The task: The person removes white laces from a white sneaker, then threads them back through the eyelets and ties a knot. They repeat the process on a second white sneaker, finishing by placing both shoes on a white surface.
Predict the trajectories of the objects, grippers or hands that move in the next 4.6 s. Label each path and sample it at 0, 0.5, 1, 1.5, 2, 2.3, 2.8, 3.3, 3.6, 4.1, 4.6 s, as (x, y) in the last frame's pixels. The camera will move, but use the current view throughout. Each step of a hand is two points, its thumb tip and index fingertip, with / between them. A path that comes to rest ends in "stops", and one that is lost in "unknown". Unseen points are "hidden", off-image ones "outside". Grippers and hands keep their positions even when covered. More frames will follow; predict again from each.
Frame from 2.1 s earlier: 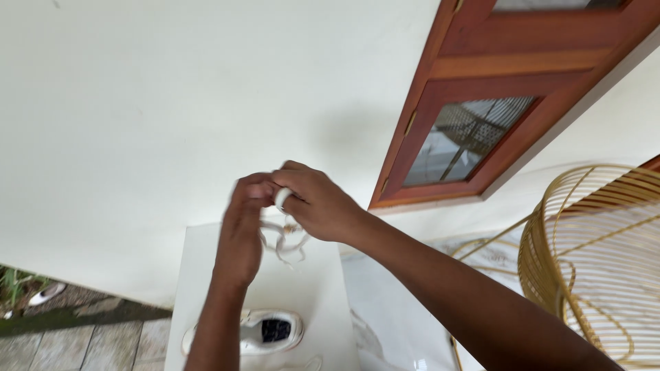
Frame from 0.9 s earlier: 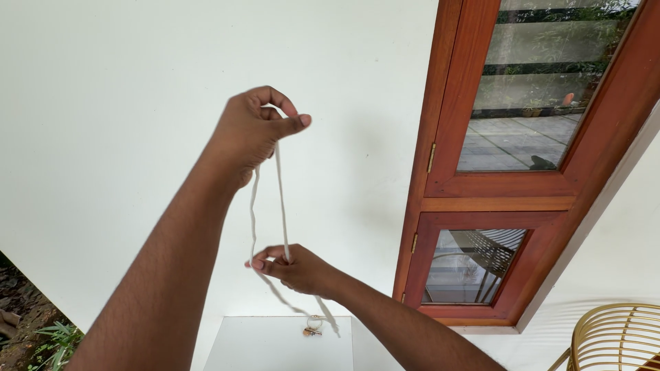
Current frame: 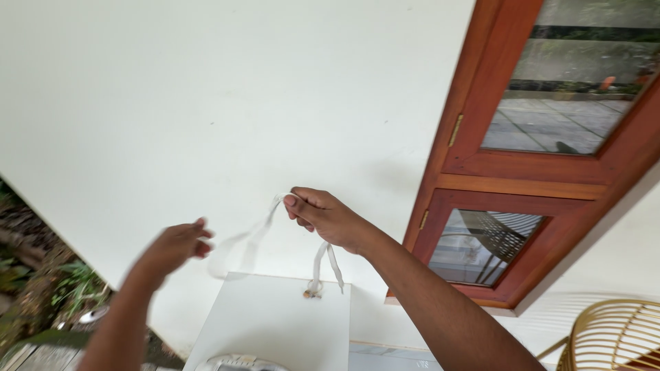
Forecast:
white shoelace: (270, 218) (220, 259) (201, 275) (217, 301) (267, 334) (270, 341) (266, 329) (270, 336) stops
white sneaker: (243, 364) (243, 364) (243, 364) (243, 364) (243, 364) (243, 364) (243, 364) (249, 368) (250, 367) outside outside
left hand: (204, 219)/(211, 235) (210, 206)/(206, 214) (156, 221)/(181, 241) (180, 282)/(197, 288) (243, 322)/(245, 329) (244, 328)/(246, 334) (227, 331)/(225, 330) outside outside outside outside
right hand: (283, 195)/(300, 219) (200, 233)/(210, 236) (170, 229)/(167, 234) (232, 296)/(225, 287) (287, 324)/(279, 316) (290, 331)/(286, 324) (276, 334)/(277, 316) (287, 362)/(272, 344) (290, 350)/(279, 337) outside outside

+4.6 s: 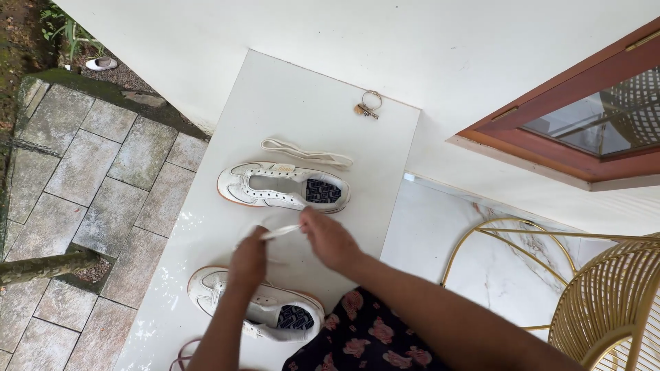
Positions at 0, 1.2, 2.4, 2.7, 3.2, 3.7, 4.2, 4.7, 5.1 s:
white shoelace: (280, 232) (271, 245) (268, 286) stops
left hand: (263, 242)/(267, 239) (236, 236)/(221, 233) outside outside unknown
right hand: (309, 231)/(306, 226) (305, 254)/(302, 247) (376, 252)/(374, 236) (577, 318)/(555, 287) unknown

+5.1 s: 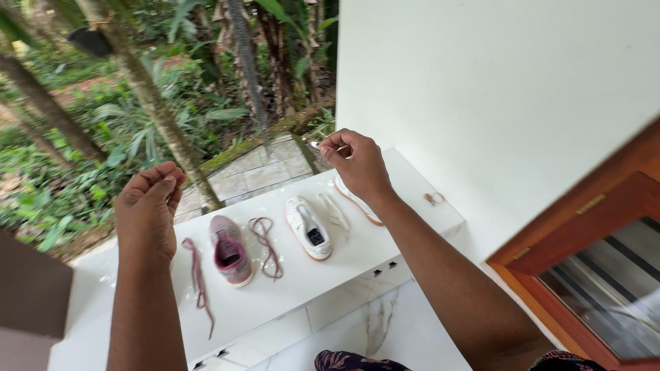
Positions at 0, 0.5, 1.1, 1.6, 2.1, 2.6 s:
pink shoelace: (198, 283) (198, 283) (198, 283) (198, 283) (198, 283) (202, 261)
left hand: (169, 178)/(170, 166) (243, 174)/(246, 164) (103, 243)/(105, 235) (114, 268)/(119, 263) (135, 287)/(143, 284) (144, 281)/(151, 280)
right hand: (322, 149)/(322, 149) (372, 159)/(373, 160) (229, 207)/(232, 207) (192, 245)/(194, 246) (212, 305)/(216, 295) (218, 298)/(219, 291)

